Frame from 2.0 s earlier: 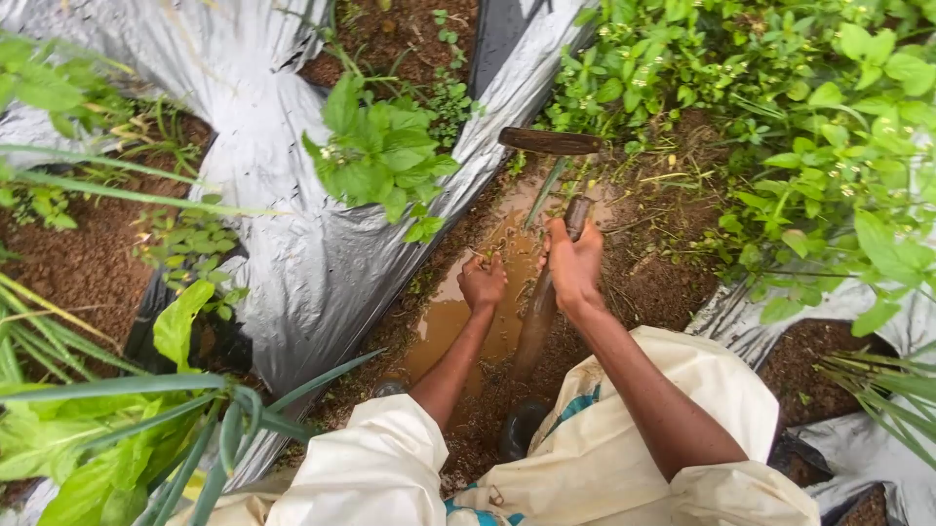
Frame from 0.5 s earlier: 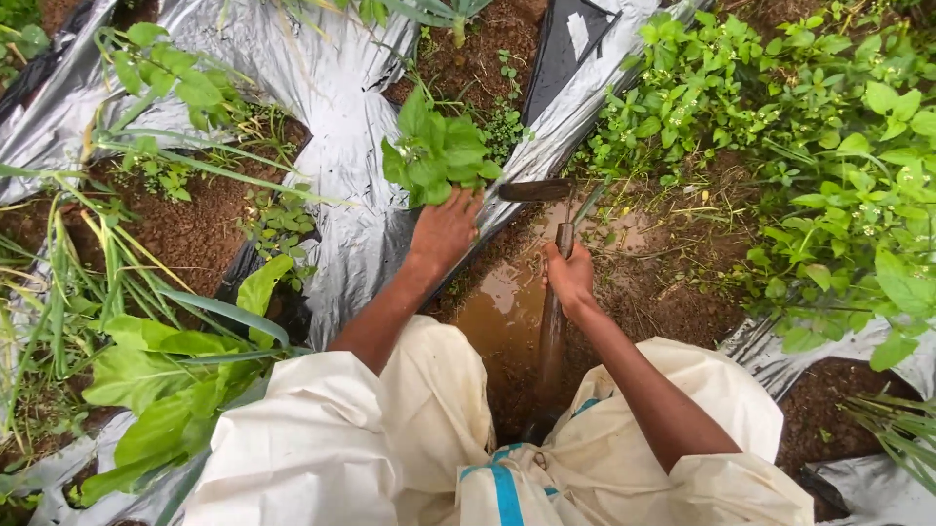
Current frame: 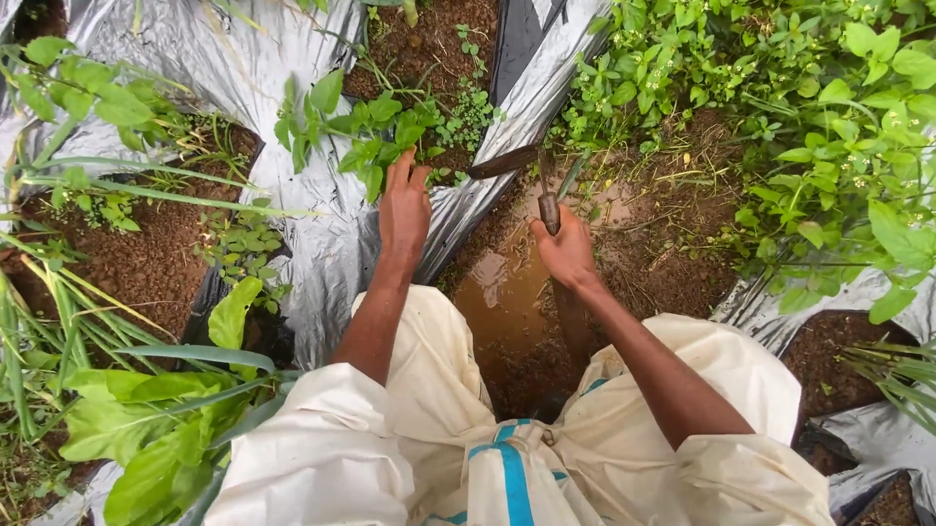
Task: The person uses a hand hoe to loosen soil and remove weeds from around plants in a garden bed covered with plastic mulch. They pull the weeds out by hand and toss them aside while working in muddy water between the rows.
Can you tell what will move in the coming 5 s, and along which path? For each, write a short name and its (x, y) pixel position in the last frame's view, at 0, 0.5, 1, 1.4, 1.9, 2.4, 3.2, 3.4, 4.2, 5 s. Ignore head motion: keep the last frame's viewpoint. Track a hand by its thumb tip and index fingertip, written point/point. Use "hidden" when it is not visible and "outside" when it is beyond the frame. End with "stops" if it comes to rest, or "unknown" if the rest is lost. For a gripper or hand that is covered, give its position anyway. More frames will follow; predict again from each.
hand hoe with wooden handle: (550, 213) (545, 136) (623, 85) (516, 152) (524, 176) (509, 178) (524, 154) (496, 188) (546, 126) (547, 152)
broad-leafed weed with white flowers: (366, 134) (404, 154) (511, 161) (523, 214) (508, 245) (496, 250) (504, 247) (503, 261) (435, 164) (517, 155)
left hand: (418, 187)/(427, 171) (460, 218)/(441, 195) (512, 224)/(464, 175) (503, 238)/(485, 202) (484, 246)/(475, 209) (473, 250)/(474, 211) (481, 243)/(481, 214) (484, 244)/(483, 218) (446, 181)/(431, 167) (468, 202)/(462, 183)
right hand: (534, 229)/(541, 234) (531, 158)/(534, 158) (604, 105)/(619, 114) (510, 169)/(517, 162) (513, 189)/(520, 192) (505, 198)/(509, 198) (511, 168)/(514, 168) (502, 201)/(509, 199) (538, 149)/(543, 156) (530, 158)/(535, 164)

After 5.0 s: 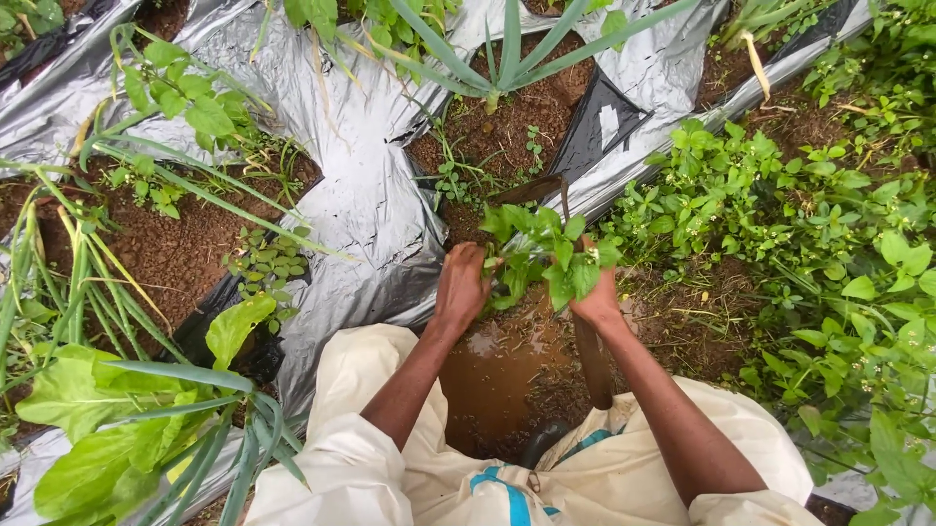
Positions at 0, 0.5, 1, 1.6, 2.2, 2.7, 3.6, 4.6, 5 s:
hand hoe with wooden handle: (578, 260) (570, 240) (569, 245) (737, 212) (670, 208) (643, 199) (608, 207) (600, 208) (597, 208)
broad-leafed weed with white flowers: (548, 253) (490, 161) (483, 177) (571, 225) hidden hidden hidden hidden hidden
left hand: (489, 275)/(489, 257) (475, 199)/(474, 187) (485, 218)/(483, 191) (577, 290)/(580, 276) (512, 216)/(527, 184) (485, 198)/(492, 188) (507, 232)/(502, 204) (514, 226)/(523, 197) (504, 232)/(511, 213)
right hand: (560, 261)/(563, 267) (558, 255)/(565, 264) (554, 264)/(560, 271) (707, 216)/(703, 221) (645, 215)/(651, 229) (622, 208)/(631, 223) (591, 221)/(601, 236) (586, 221)/(593, 232) (580, 223)/(588, 233)

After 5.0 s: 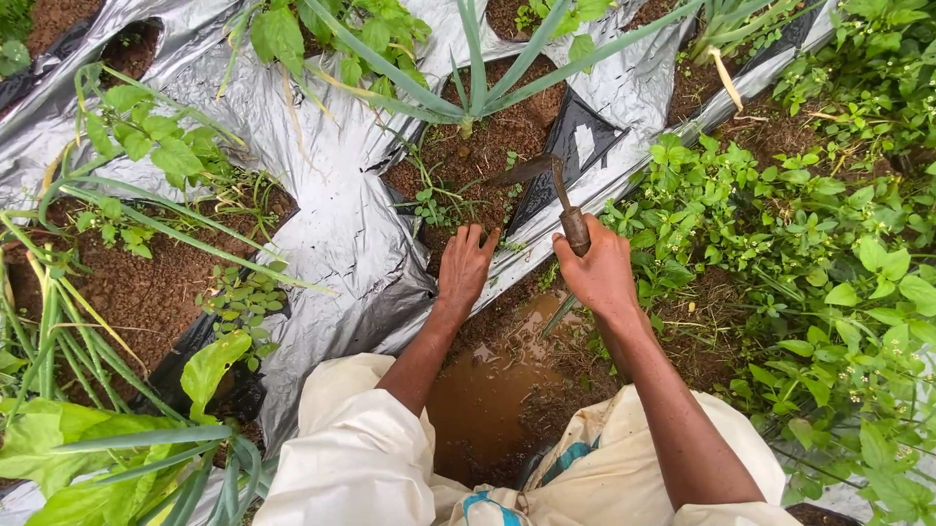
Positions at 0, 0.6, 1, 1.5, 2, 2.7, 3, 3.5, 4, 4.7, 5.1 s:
hand hoe with wooden handle: (575, 229) (575, 230) (571, 231) (571, 232) (569, 231) (568, 232) (569, 231) (535, 258) (545, 255) (560, 248) (558, 253)
left hand: (487, 252)/(493, 234) (476, 254)/(495, 234) (483, 256)/(493, 241) (453, 246)/(458, 237) (495, 249)/(497, 229) (489, 253)/(509, 227) (479, 254)/(494, 240) (464, 272)/(472, 252) (461, 261)/(468, 252) (483, 258)/(467, 251) (481, 261)/(479, 256)
right hand: (559, 245)/(567, 255) (560, 245)/(568, 254) (557, 243)/(566, 253) (558, 237)/(566, 249) (554, 243)/(566, 255) (553, 242)/(565, 253) (553, 242)/(565, 254) (527, 279)/(537, 286) (540, 278)/(545, 284) (553, 266)/(557, 274) (556, 272)/(558, 277)

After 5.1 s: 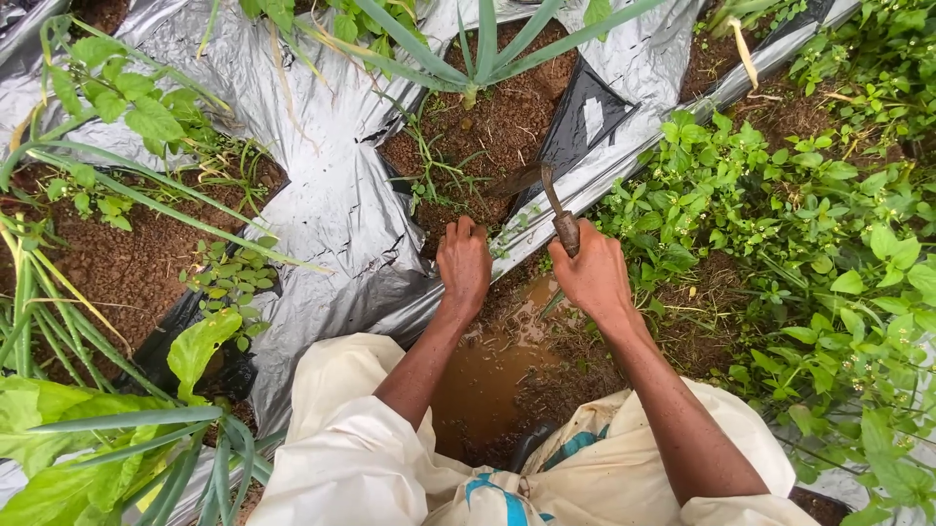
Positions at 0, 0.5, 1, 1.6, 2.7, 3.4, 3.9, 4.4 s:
hand hoe with wooden handle: (566, 232) (549, 241) (559, 228) (573, 224) (580, 210) stops
small leafy weed sprig: (426, 188) (426, 188) (426, 188) (426, 188) hidden (543, 285) hidden hidden
left hand: (482, 240)/(481, 235) (463, 237)/(466, 229) (472, 233)/(467, 206) (482, 241)/(483, 232) (447, 240)/(447, 225) (534, 288)/(543, 273) (486, 249)/(490, 237) (468, 223)/(471, 220)
right hand: (563, 252)/(565, 258) (546, 262)/(555, 266) (551, 248)/(558, 256) (562, 237)/(566, 247) (568, 228)/(574, 240) stops

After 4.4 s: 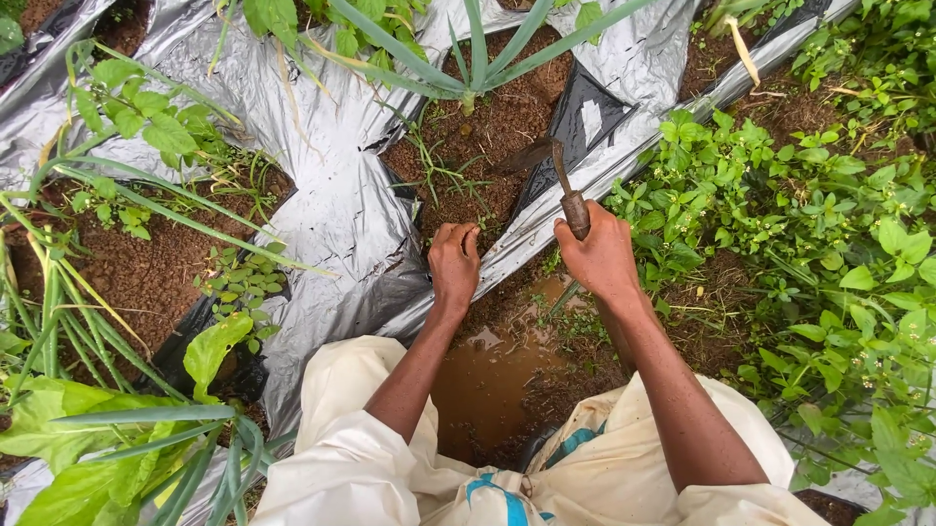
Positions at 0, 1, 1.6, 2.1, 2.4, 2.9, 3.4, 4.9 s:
left hand: (469, 227)/(472, 224) (488, 237)/(491, 229) (473, 223)/(474, 217) (510, 286)/(517, 264) (461, 281)/(467, 266) (472, 231)/(478, 223) (567, 344)/(578, 329) (580, 348)/(591, 312)

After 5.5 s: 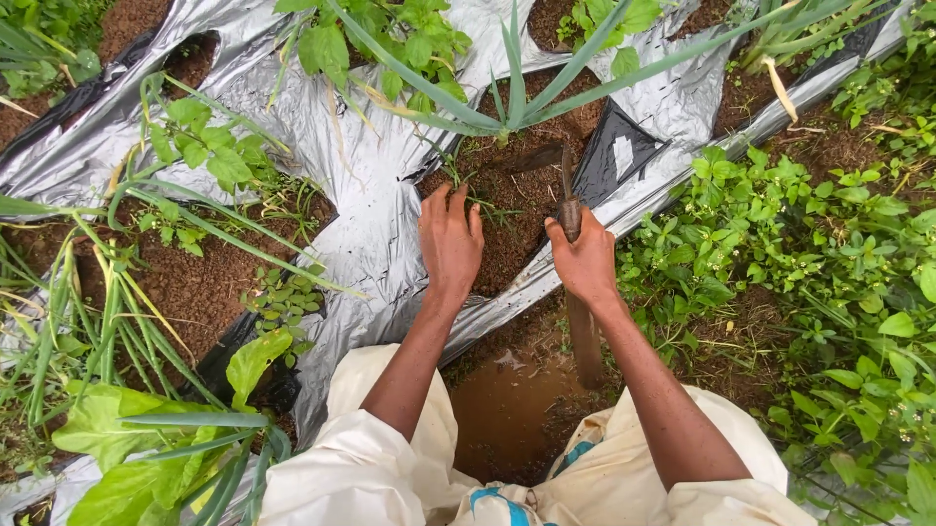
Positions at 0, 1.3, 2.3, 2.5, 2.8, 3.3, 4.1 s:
hand hoe with wooden handle: (570, 219) (555, 216) (564, 244) (596, 237) (538, 264) (604, 231) (591, 236)
thin grass tuft: (471, 194) (472, 207) (483, 245) (482, 243) (472, 250) (583, 317) hidden
left hand: (471, 206)/(463, 188) (456, 221)/(458, 218) (483, 258)/(485, 260) (477, 263)/(481, 262) (471, 267)/(477, 268) (595, 340)/(597, 339) (493, 226)/(491, 214)
right hand: (556, 221)/(563, 236) (546, 225)/(548, 238) (556, 262)/(565, 270) (583, 256)/(591, 265) (534, 281)/(539, 288) (587, 242)/(597, 255) (580, 249)/(587, 257)

